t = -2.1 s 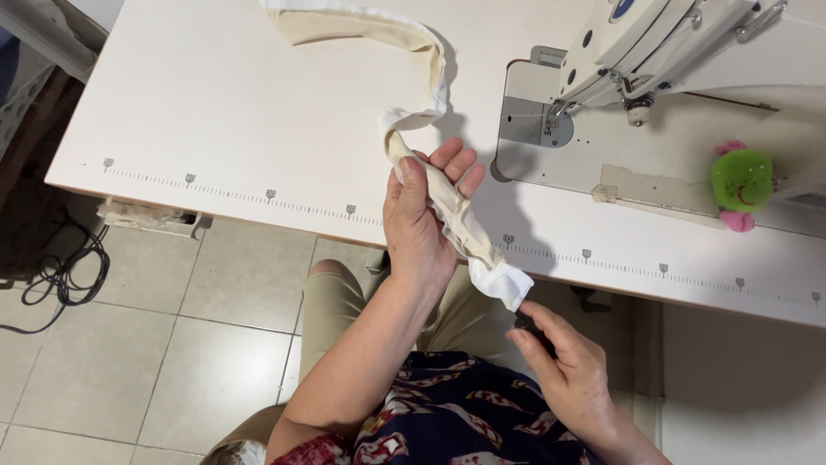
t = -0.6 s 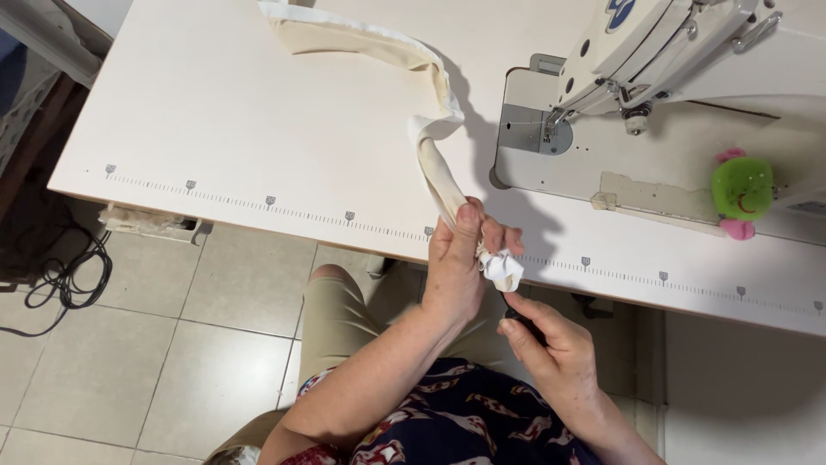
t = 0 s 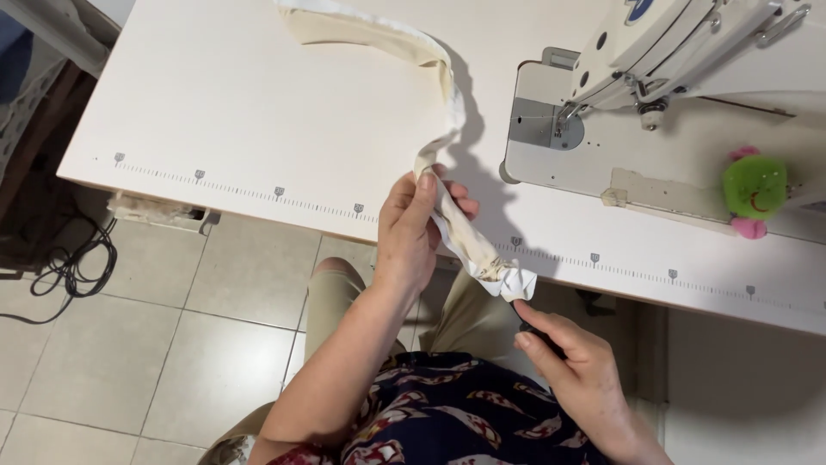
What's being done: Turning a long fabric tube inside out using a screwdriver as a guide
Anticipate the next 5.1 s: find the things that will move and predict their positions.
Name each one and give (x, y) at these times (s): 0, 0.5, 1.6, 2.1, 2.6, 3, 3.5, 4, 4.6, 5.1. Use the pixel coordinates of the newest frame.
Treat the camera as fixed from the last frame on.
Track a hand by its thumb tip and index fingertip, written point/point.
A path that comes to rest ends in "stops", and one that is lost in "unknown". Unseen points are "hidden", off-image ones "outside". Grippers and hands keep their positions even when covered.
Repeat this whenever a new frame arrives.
long cream fabric tube: (439, 145) (422, 132) (411, 134) (437, 113) (418, 118) (419, 112) (413, 126) (401, 126) (383, 120) (364, 128)
black-handled screwdriver: (523, 320) (558, 268) (562, 297) (550, 283) (541, 271) (550, 290) (540, 335) (533, 313) (517, 327) (523, 296)
left hand: (428, 177)/(440, 181) (418, 142)/(437, 155) (442, 154)/(438, 136) (459, 171)/(470, 156) (414, 133)/(432, 148) (414, 127)/(433, 142) (430, 155)/(448, 157) (407, 162)/(442, 160) (390, 160)/(424, 136) (374, 159)/(400, 152)
right hand: (521, 343)/(517, 304) (539, 282)/(560, 260) (555, 289)/(536, 315) (543, 298)/(542, 282) (532, 282)/(544, 271) (554, 302)/(563, 293) (526, 314)/(515, 337) (514, 311)/(510, 292) (528, 318)/(541, 377) (520, 309)/(542, 293)

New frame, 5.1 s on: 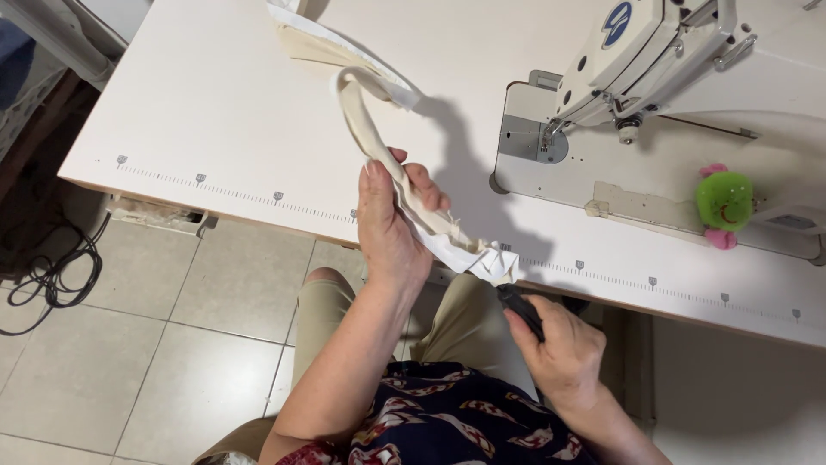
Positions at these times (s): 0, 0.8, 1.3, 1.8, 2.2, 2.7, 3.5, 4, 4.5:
long cream fabric tube: (365, 136) (377, 131) (386, 141) (406, 145) (364, 178) (329, 150) (359, 189) (333, 213) (320, 227)
black-handled screwdriver: (512, 300) (498, 314) (510, 321) (505, 319) (407, 388) (358, 398) (401, 405) (394, 416) (378, 418)
left hand: (374, 165)/(398, 159) (387, 155)/(408, 146) (428, 178)/(440, 175) (462, 210)/(478, 229) (403, 278)/(417, 288) (356, 279)/(366, 278) (372, 291)/(347, 322) (340, 257)/(344, 277) (334, 277)/(341, 275)
right hand: (509, 313)/(530, 297) (503, 320)/(489, 329) (506, 331)/(514, 322) (505, 328)/(502, 350) (487, 270)/(443, 299) outside (364, 265)/(368, 291) (372, 278)/(377, 280) (355, 279)/(356, 287)

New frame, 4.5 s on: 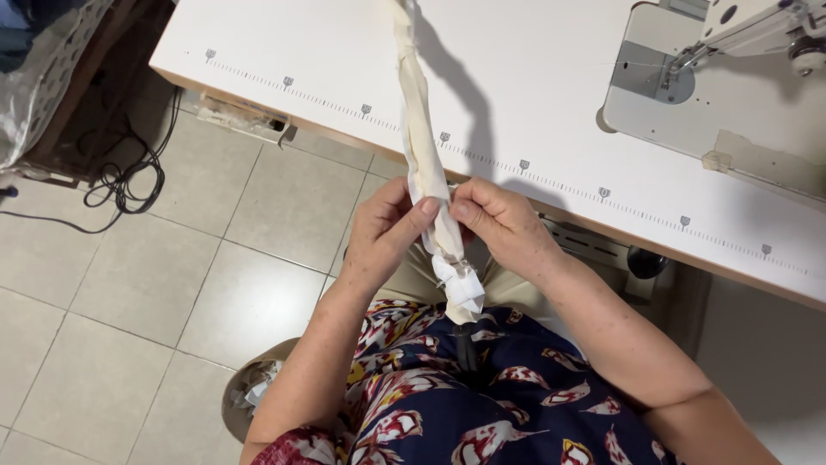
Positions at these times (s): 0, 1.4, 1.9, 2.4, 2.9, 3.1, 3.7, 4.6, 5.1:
long cream fabric tube: (422, 142) (446, 165) (425, 146) (424, 151) (430, 171) (436, 167) (436, 161) (446, 65) (444, 75)
black-handled screwdriver: (465, 344) (469, 363) (458, 347) (459, 344) (463, 361) (465, 364) (463, 345) (551, 280) (573, 273)
left hand: (435, 197)/(437, 197) (458, 295)/(444, 311) (431, 207)/(418, 236) (425, 203)/(417, 235) (442, 250)/(424, 274) (450, 271)/(428, 295) (450, 262)/(443, 249) (460, 99)/(487, 85) (469, 92)/(486, 102)
right hand: (451, 204)/(447, 213) (470, 304)/(473, 315) (456, 286)/(464, 294) (446, 225)/(450, 225) (454, 265)/(456, 271) (457, 286)/(462, 293) (457, 273)/(456, 277) (544, 290)/(543, 304) (560, 275)/(579, 258)

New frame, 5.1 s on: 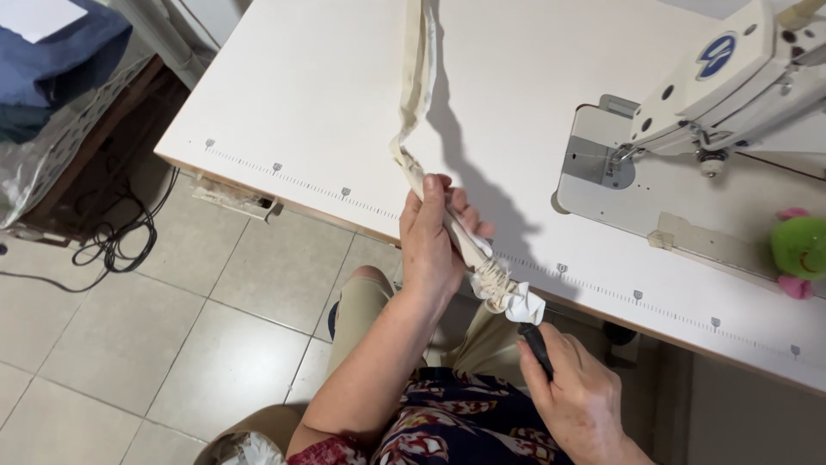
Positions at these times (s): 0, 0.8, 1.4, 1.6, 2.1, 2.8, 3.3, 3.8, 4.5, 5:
long cream fabric tube: (410, 165) (429, 163) (451, 168) (474, 170) (505, 169) (508, 151) (531, 170) (531, 177) (504, 186) (509, 187)
black-handled screwdriver: (533, 341) (534, 350) (573, 372) (589, 394) (602, 390) (589, 358) (602, 352) (589, 334) (595, 360) (585, 339)
left hand: (431, 180)/(448, 187) (452, 187)/(462, 227) (468, 174)/(484, 201) (488, 177)/(506, 204) (515, 177)/(520, 222) (524, 153)/(523, 199) (550, 192)/(573, 212) (570, 225)/(601, 257) (493, 169)/(509, 173) (561, 229)/(567, 228)
right hand: (522, 343)/(538, 327) (513, 349)/(525, 328) (558, 376)/(571, 359) (576, 399)/(586, 377) (585, 390)/(593, 374) (580, 364)/(589, 342) (586, 347)/(591, 357) (571, 329)/(569, 308) (574, 356)/(566, 343) (565, 333)/(554, 322)

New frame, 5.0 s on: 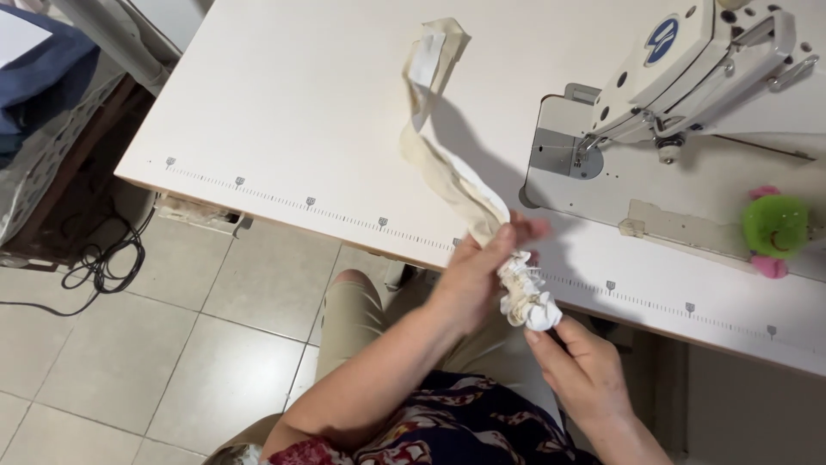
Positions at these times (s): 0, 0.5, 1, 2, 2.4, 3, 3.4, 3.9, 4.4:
long cream fabric tube: (462, 191) (448, 196) (448, 211) (468, 222) (450, 239) (447, 227) (446, 204) (241, 99) (508, 254)
black-handled screwdriver: (554, 337) (552, 337) (546, 340) (528, 339) (509, 350) (510, 342) (493, 311) (676, 298) (714, 243)
left hand: (515, 230)/(524, 228) (472, 210)/(501, 200) (382, 165)/(439, 165) (461, 233)/(415, 184) (425, 183)/(430, 184) (407, 195)/(451, 209) (424, 160)/(445, 174) (234, 71)/(271, 81) (501, 293)/(488, 300)
right hand: (533, 333)/(524, 322) (532, 333)/(523, 331) (528, 342)/(514, 342) (507, 335)/(512, 276) (490, 349)/(492, 290) (491, 340)/(493, 283) (475, 317)/(514, 251) (668, 352)/(686, 319) (586, 252)/(577, 200)

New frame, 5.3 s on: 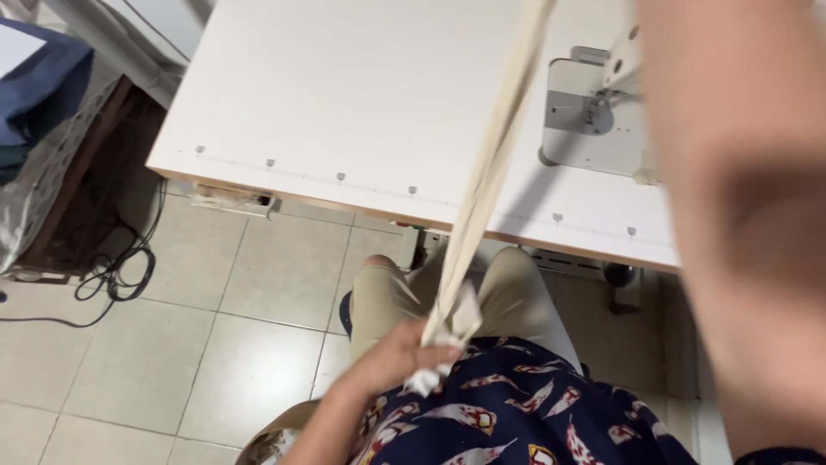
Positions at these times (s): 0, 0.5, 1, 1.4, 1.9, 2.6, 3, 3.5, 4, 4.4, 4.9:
long cream fabric tube: (484, 187) (440, 184) (477, 168) (471, 157) (421, 120) (451, 89) (463, 71) (442, 72) (473, 95) (444, 101) (433, 140)
left hand: (458, 354)/(460, 351) (380, 291)/(381, 280) (429, 292)/(425, 302) (420, 320)/(426, 321) (408, 250)/(404, 255) (461, 227)/(458, 179) (464, 230)/(461, 237) (423, 230)/(402, 155) (380, 217)/(387, 180) (402, 228)/(388, 206) (410, 254)/(401, 228)
right hand: (415, 46)/(401, 67) (372, 164)/(405, 186) (438, 199)/(434, 214) outside/(494, 31) (463, 44)/(488, 83) (410, 116)/(410, 126) (434, 87)/(423, 96) (424, 51)/(416, 54) (475, 19)/(469, 53) (466, 64)/(491, 102) (409, 283)/(415, 220)

